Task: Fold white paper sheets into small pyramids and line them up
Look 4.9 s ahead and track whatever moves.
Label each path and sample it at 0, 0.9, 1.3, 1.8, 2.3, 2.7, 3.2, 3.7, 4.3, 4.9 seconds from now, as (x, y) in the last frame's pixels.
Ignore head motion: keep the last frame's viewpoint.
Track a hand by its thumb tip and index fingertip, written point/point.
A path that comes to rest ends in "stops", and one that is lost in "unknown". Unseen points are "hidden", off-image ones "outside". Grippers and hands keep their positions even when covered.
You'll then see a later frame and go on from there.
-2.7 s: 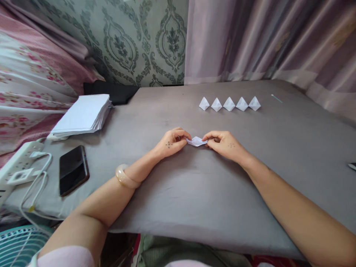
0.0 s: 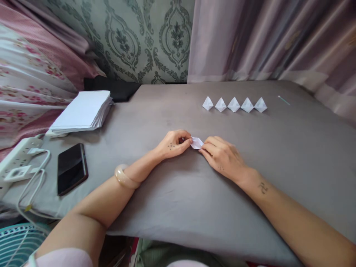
small white folded paper pyramid: (196, 143) (192, 142) (195, 149) (198, 139) (197, 142) (196, 143) (188, 132) (189, 138) (185, 133) (196, 104)
left hand: (192, 140)/(193, 143) (190, 134)/(191, 132) (191, 139)/(196, 134) (198, 136)/(197, 137) (196, 140)/(196, 143) (196, 139)/(195, 145) (187, 132)/(186, 124) (188, 129)/(189, 132) (181, 124)/(183, 127) (177, 125)/(176, 123)
right hand: (202, 150)/(204, 153) (200, 148)/(199, 152) (198, 142)/(198, 143) (201, 138)/(203, 140) (198, 140)/(196, 143) (197, 140)/(195, 146) (198, 142)/(196, 135) (193, 149)/(189, 150) (188, 144)/(187, 146) (198, 110)/(196, 112)

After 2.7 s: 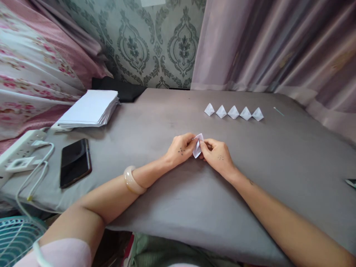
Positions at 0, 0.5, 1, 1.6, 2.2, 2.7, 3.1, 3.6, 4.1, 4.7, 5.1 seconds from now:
small white folded paper pyramid: (198, 145) (190, 135) (192, 140) (188, 135) (199, 109) stops
left hand: (199, 140)/(198, 147) (190, 134)/(190, 127) (192, 132)/(192, 134) (185, 126)/(187, 130) (180, 127)/(180, 126) (181, 128)/(181, 126) (180, 128)/(181, 126) (182, 130)/(182, 129) (185, 131)/(183, 131) (87, 106)/(89, 102) (84, 114)/(82, 110)
right hand: (200, 142)/(197, 148) (201, 143)/(199, 137) (196, 150)/(191, 151) (191, 145)/(189, 148) (200, 115)/(198, 117) (200, 113)/(198, 115) (197, 122)/(198, 116) (189, 154)/(184, 150) (190, 155)/(185, 152) (189, 154)/(185, 150) (189, 154)/(185, 149)

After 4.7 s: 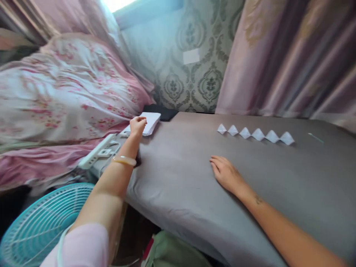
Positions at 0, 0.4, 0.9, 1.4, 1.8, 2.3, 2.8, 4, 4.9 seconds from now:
white paper sheet: (149, 122) (149, 122) (148, 119) (148, 118) (146, 116) (149, 104) (195, 148) (219, 152) (218, 152)
left hand: (146, 122)/(146, 119) (141, 127)/(139, 124) (155, 124)/(147, 121) (154, 124)/(147, 120) (147, 120)/(146, 121) (145, 109)/(145, 109) (207, 160)/(209, 159) (192, 157)/(203, 159) (204, 156)/(200, 159)
right hand: (212, 163)/(209, 160) (212, 163)/(209, 160) (212, 163)/(209, 160) (212, 164)/(209, 160) (212, 163)/(209, 160) (212, 163)/(208, 160) (220, 162)/(217, 151) (235, 161)/(237, 170) (234, 160)/(240, 167)

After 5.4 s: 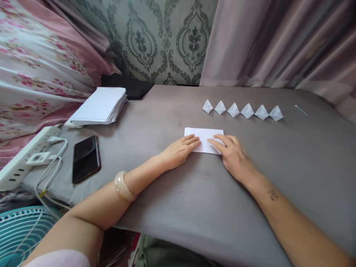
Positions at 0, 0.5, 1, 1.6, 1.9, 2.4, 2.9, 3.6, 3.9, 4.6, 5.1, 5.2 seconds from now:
left hand: (187, 150)/(200, 143) (198, 142)/(193, 138) (196, 142)/(187, 131) (195, 142)/(200, 134) (184, 135)/(183, 126) (204, 154)/(203, 149) (198, 147)/(196, 149) (188, 145)/(193, 144) (191, 147)/(196, 147) (193, 140)/(191, 144) stops
right hand: (224, 149)/(209, 141) (220, 152)/(202, 147) (223, 152)/(202, 148) (221, 152)/(201, 148) (222, 153)/(205, 148) (216, 151)/(212, 152) (215, 155)/(211, 147) (218, 155)/(212, 138) (220, 153)/(214, 147) (216, 139)/(219, 146) stops

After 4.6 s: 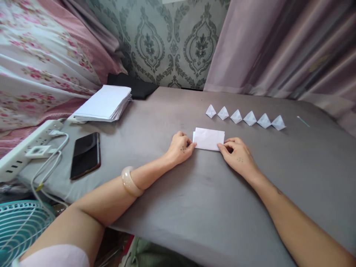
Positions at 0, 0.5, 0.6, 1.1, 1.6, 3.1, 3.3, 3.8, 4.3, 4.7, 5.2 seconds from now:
white paper sheet: (209, 139) (206, 140) (206, 140) (207, 140) (205, 140) (208, 144) (206, 146) (205, 142) stops
left hand: (195, 144)/(192, 147) (194, 144)/(191, 148) (194, 145)/(191, 146) (195, 150)/(203, 146) (194, 145)/(195, 141) (196, 148)/(199, 149) (194, 151)/(193, 154) (196, 152)/(195, 154) (198, 150)/(194, 153) (198, 150)/(194, 153) (197, 152)/(210, 150)
right hand: (218, 144)/(220, 151) (217, 145)/(223, 152) (217, 145)/(223, 151) (205, 158)/(202, 143) (209, 163)/(211, 147) (227, 154)/(218, 151) (221, 159)/(214, 158) (218, 154)/(217, 158) (216, 149)/(221, 157) stops

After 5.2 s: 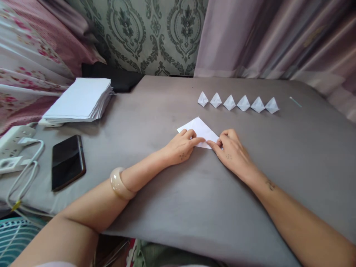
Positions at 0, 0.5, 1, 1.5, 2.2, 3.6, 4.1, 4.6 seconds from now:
white paper sheet: (199, 131) (200, 131) (200, 134) (198, 132) (196, 138) (205, 134) stops
left hand: (191, 144)/(205, 141) (190, 145)/(205, 139) (185, 131)/(182, 124) (178, 132)/(178, 130) (184, 159)/(191, 149) (203, 145)/(195, 143) (206, 151)/(206, 152) (205, 147)/(201, 146)
right hand: (208, 142)/(217, 148) (213, 147)/(207, 144) (196, 160)/(201, 148) (203, 152)/(204, 142) (207, 146)/(205, 139) (216, 152)/(202, 149) stops

